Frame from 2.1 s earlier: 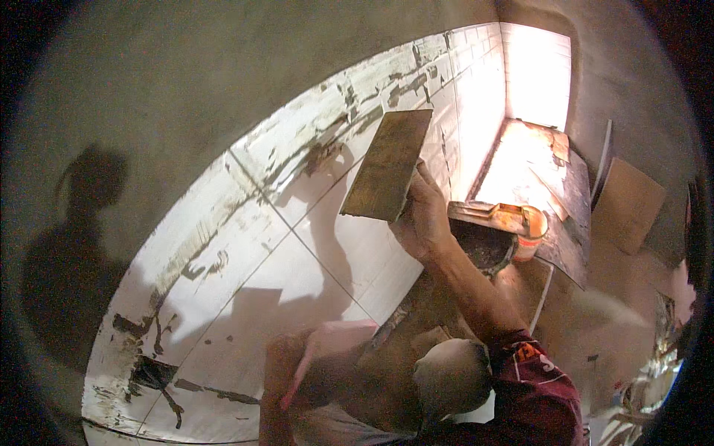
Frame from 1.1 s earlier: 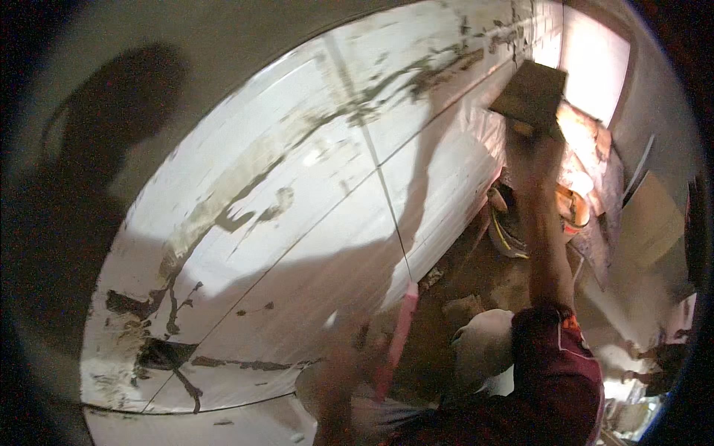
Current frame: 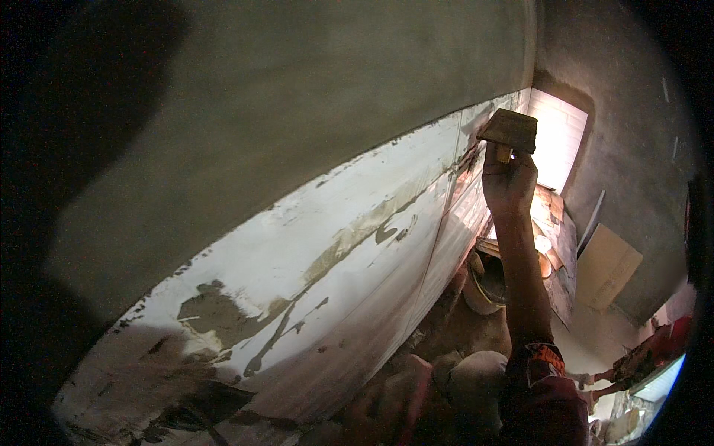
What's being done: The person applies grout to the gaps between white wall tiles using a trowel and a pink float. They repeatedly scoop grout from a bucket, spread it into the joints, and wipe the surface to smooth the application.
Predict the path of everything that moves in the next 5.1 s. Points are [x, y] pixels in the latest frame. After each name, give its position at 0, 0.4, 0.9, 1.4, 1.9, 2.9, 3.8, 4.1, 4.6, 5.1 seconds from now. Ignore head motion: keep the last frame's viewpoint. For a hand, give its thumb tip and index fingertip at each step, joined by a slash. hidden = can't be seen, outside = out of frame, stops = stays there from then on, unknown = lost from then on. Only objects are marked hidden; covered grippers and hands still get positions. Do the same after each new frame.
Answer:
steel trowel with yellow wooden handle: [508, 133] [560, 249] [532, 264] [541, 264] [531, 246] [491, 118] [481, 95] [476, 97] [460, 95] [474, 114]
pink plastic float: [411, 399] [390, 399] [380, 384] [390, 384] [427, 362] [391, 415] hidden hidden hidden hidden
left hand: [393, 395]/[383, 384] [398, 383]/[385, 374] [470, 362]/[457, 358] [386, 376]/[367, 372] [414, 379]/[395, 354] [363, 430]/[341, 411] unknown
right hand: [521, 148]/[513, 131] [560, 252]/[554, 252] [542, 258]/[542, 261] [544, 252]/[548, 249] [541, 246]/[532, 238] [497, 132]/[486, 117] [511, 103]/[490, 103] [514, 101]/[496, 99] [474, 110]/[458, 115] [500, 122]/[478, 117]

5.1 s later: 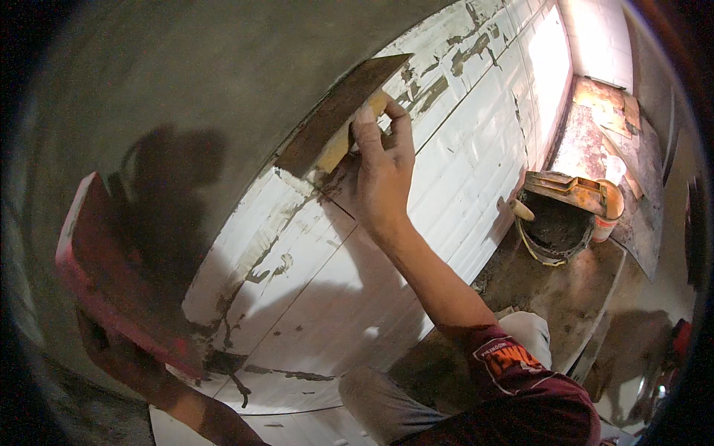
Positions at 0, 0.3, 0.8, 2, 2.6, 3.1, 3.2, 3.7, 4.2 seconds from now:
steel trowel with yellow wooden handle: [340, 117] [318, 112] [320, 137] [321, 105] [253, 196] [334, 109] [329, 105] [278, 201] [345, 91]
pink plastic float: [117, 284] [119, 317] [112, 304] [121, 331] [116, 312] [121, 314] [121, 317] [115, 299] [122, 308]
left hand: [113, 311]/[90, 289] [111, 330]/[87, 308] [105, 325]/[87, 301] [104, 358]/[95, 332] [122, 347]/[89, 313] [129, 359]/[98, 322] [125, 361]/[95, 326] [117, 343]/[87, 311] [106, 344]/[88, 318]
right hand: [367, 110]/[370, 99] [340, 99]/[351, 98] [346, 138]/[356, 124] [360, 85]/[365, 86] [270, 192]/[286, 179] [365, 91]/[367, 89] [365, 85]/[367, 85] [304, 185]/[318, 167] [377, 76]/[380, 77]

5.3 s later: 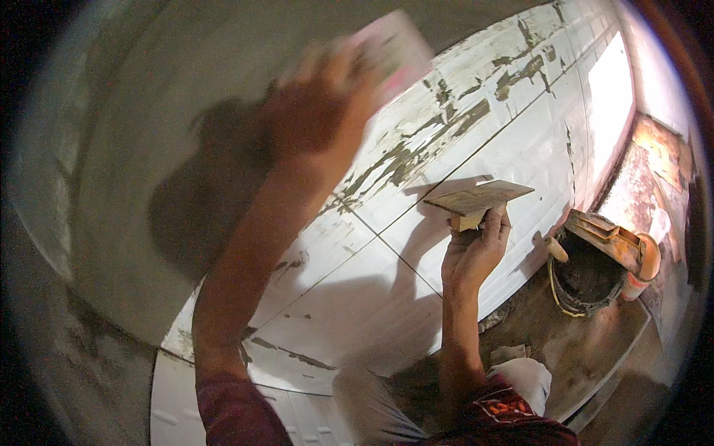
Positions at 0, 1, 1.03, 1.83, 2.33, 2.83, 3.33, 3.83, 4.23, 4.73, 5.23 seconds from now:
steel trowel with yellow wooden handle: [477, 200] [507, 194] [500, 192] [387, 108] [261, 259] [455, 220] [505, 204] [395, 128] [380, 118] [352, 292] [437, 254]
pink plastic float: [374, 65] [363, 88] [335, 112] [196, 328] [168, 272] [358, 95] [309, 146] [249, 337] [278, 364] [371, 369] [365, 376]
left hand: [367, 94]/[371, 59] [366, 106]/[362, 83] [328, 133]/[322, 109] [194, 349]/[169, 343] [173, 304]/[145, 293] [349, 111]/[351, 85] [303, 185]/[295, 151] [244, 354]/[223, 349] [279, 377]/[259, 370] [362, 386]/[361, 360] [354, 385]/[350, 363]
right hand: [502, 208]/[494, 201] [526, 204]/[521, 186] [520, 200]/[515, 182] [411, 95]/[416, 90] [281, 261]/[301, 238] [482, 226]/[474, 216] [520, 213]/[513, 198] [428, 126]/[409, 105] [388, 137]/[397, 105] [353, 303]/[367, 276] [438, 273]/[441, 251]

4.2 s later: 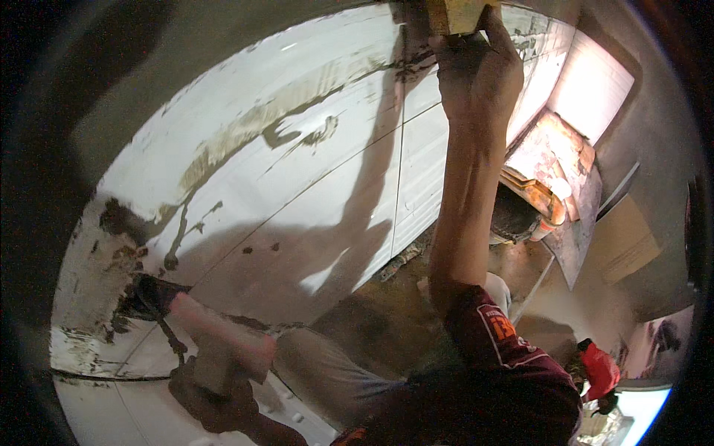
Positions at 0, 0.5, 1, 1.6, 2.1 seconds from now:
steel trowel with yellow wooden handle: [457, 13] [406, 184] [484, 151] [502, 159] [500, 160]
pink plastic float: [223, 338] [353, 309] [332, 322] [337, 322] [341, 307]
left hand: [236, 360]/[196, 357] [350, 333]/[329, 301] [320, 337]/[302, 311] [332, 327]/[316, 300] [330, 319]/[318, 298]
right hand: [469, 31]/[475, 14] [441, 192]/[434, 161] [485, 169]/[487, 149] [492, 176]/[502, 157] [489, 173]/[494, 160]

